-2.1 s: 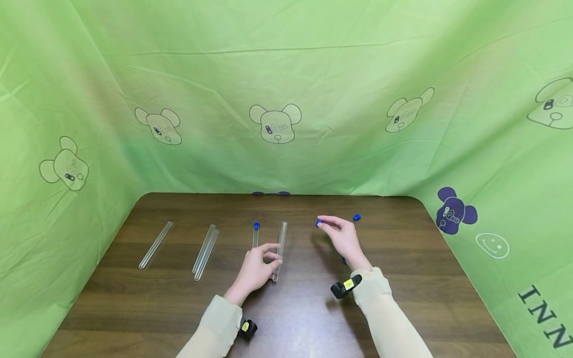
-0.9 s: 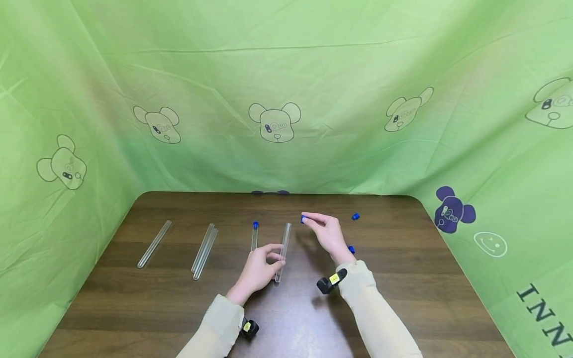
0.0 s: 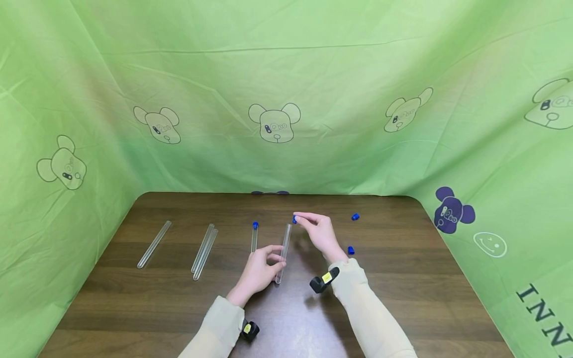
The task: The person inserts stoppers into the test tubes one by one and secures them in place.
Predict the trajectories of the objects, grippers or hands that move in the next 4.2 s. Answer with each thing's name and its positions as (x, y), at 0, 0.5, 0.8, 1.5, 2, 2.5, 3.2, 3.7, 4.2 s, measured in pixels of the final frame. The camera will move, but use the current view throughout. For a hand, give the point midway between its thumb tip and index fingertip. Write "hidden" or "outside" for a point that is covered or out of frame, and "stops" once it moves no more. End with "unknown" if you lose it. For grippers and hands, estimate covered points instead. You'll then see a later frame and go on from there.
right hand: (310, 215) (308, 215) (307, 216) (306, 217) (302, 221) stops

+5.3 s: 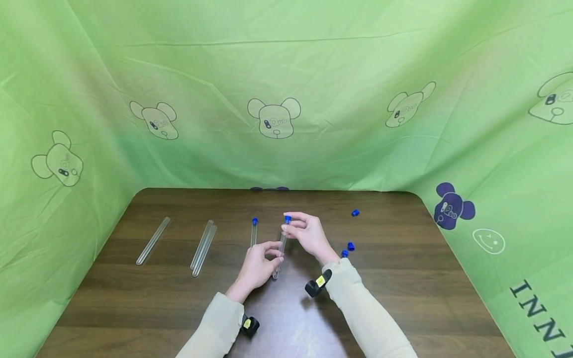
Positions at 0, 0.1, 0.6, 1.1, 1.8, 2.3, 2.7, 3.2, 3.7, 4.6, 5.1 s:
clear test tube: (282, 249) (282, 248) (282, 246) (278, 244) (270, 243) (266, 241) (261, 240) (257, 239) (248, 236) (240, 239) (238, 244)
blue stopper: (287, 219) (287, 218) (288, 215) (282, 214) (276, 213) (270, 211) (265, 211) (260, 209) (249, 207) (242, 211) (240, 218)
left hand: (298, 251) (298, 250) (298, 248) (294, 246) (288, 245) (282, 245) (278, 244) (273, 243) (265, 239) (255, 240) (253, 244)
right hand: (299, 220) (299, 220) (302, 217) (307, 217) (314, 216) (319, 215) (324, 215) (334, 215) (345, 216) (363, 223) (370, 228)

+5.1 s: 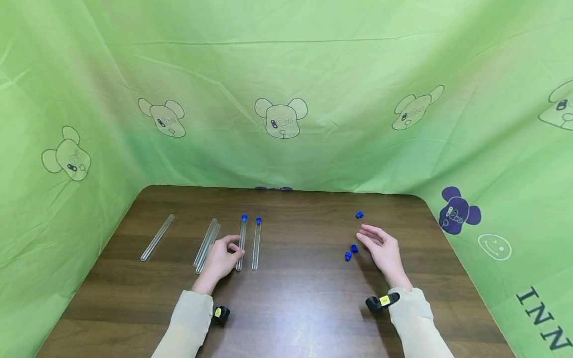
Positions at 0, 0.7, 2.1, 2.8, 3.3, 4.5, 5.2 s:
left hand: (257, 244) (255, 245) (254, 244) (251, 243) (238, 238) (226, 245) (229, 248)
right hand: (375, 231) (376, 235) (370, 243) stops

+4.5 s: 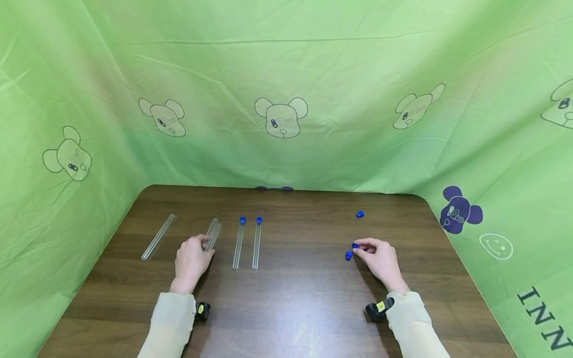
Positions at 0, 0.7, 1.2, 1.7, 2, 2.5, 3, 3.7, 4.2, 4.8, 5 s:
clear test tube: (209, 247) (212, 249) (215, 249) (218, 246) (219, 245) (219, 242) (220, 239) (222, 237) (228, 236) (236, 235) (239, 235)
left hand: (227, 244) (229, 247) (231, 248) (232, 245) (233, 244) (234, 242) (235, 239) (240, 234) (245, 235) (252, 236) (254, 236)
right hand: (370, 246) (367, 245) (366, 244) (365, 244) (367, 244) (369, 242) (372, 240) (371, 236) (369, 234) stops

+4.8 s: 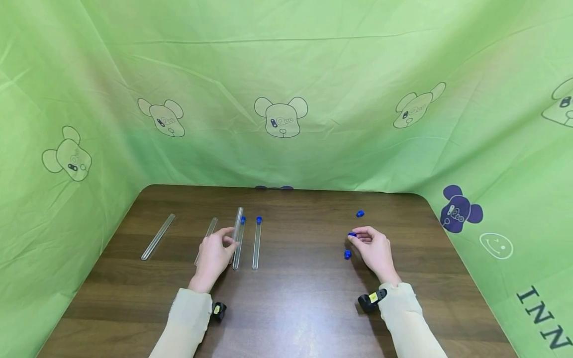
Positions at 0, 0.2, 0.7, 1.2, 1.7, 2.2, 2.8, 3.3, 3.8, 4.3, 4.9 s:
clear test tube: (235, 237) (238, 237) (243, 237) (252, 237) (262, 240) (271, 243) (278, 245) (280, 246) (284, 248) stops
blue stopper: (352, 235) (351, 235) (350, 233) (348, 230) (338, 222) (329, 219) (317, 219) (306, 218) (300, 216) (297, 217) (295, 216)
left hand: (252, 235) (254, 235) (261, 235) (268, 237) (279, 241) (288, 243) (295, 246) (298, 246) (301, 248) stops
right hand: (366, 234) (366, 234) (363, 233) (360, 229) (351, 221) (343, 218) (331, 215) (322, 214) (317, 211) (313, 210) (311, 211)

